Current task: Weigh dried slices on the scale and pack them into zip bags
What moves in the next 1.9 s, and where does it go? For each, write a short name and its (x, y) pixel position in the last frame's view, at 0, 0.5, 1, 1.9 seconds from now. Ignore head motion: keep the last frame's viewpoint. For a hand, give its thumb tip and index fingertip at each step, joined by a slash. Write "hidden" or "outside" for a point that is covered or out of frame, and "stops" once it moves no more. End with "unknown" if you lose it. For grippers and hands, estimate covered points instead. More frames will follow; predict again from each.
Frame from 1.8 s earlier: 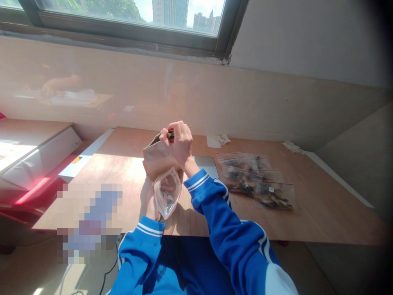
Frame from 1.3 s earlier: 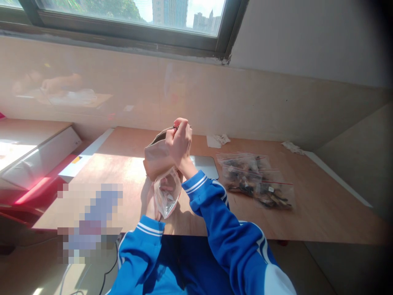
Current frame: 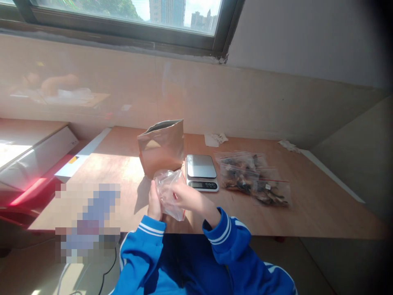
clear zip bag with red seal: (170, 195) hidden hidden (164, 201)
tan dried slice: hidden (171, 166) (163, 126) hidden
right hand: (169, 198)/(168, 202) (175, 170)/(176, 168) (167, 128)/(167, 126) (171, 178)/(167, 173)

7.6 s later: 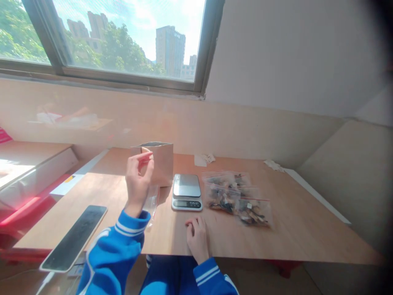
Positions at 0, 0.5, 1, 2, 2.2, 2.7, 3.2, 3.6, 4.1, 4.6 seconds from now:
clear zip bag with red seal: hidden hidden hidden hidden hidden (223, 193) (226, 192) (200, 182) (166, 191) (170, 182)
left hand: (153, 164)/(152, 155) (157, 145)/(159, 140) (158, 141)/(162, 142) (157, 151)/(164, 143) (151, 163)/(158, 155) (162, 214)/(158, 202) (158, 207)/(159, 199) (186, 205)/(190, 206) (178, 196)/(179, 205) (184, 190)/(179, 201)
right hand: (193, 226)/(187, 228) (193, 226)/(187, 227) (195, 224)/(189, 216) (194, 224)/(189, 218) (194, 224)/(189, 218) (218, 194)/(215, 188) (226, 191)/(227, 190) (202, 186)/(204, 187) (179, 201)/(181, 204) (185, 192)/(185, 195)

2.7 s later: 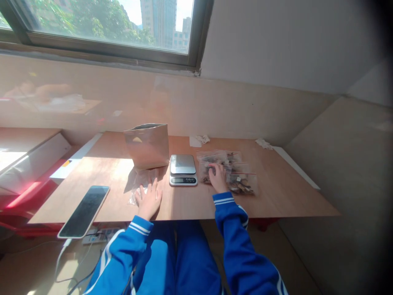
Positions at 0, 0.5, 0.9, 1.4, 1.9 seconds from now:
clear zip bag with red seal: (215, 170) (218, 169) (194, 160) (163, 169) (167, 161)
left hand: (160, 190)/(156, 181) (156, 184)/(157, 178) (182, 180)/(185, 181) (175, 173)/(176, 181) (180, 168)/(175, 178)
right hand: (211, 171)/(208, 166) (218, 168)/(219, 167) (197, 164)/(198, 165) (175, 177)/(178, 180) (181, 169)/(180, 173)

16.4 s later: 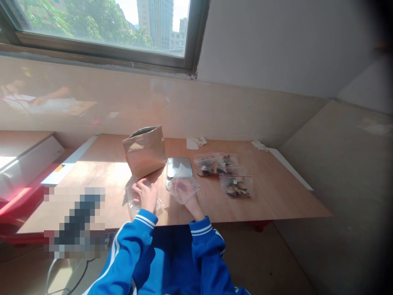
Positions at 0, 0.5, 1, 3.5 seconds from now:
clear zip bag with red seal: (146, 202) (155, 192) (151, 194) (155, 190)
clear zip bag with red seal: hidden hidden (171, 192) (161, 184)
left hand: (151, 183)/(146, 179) (149, 177)/(150, 176) (156, 189)/(161, 197) (135, 192)/(144, 195)

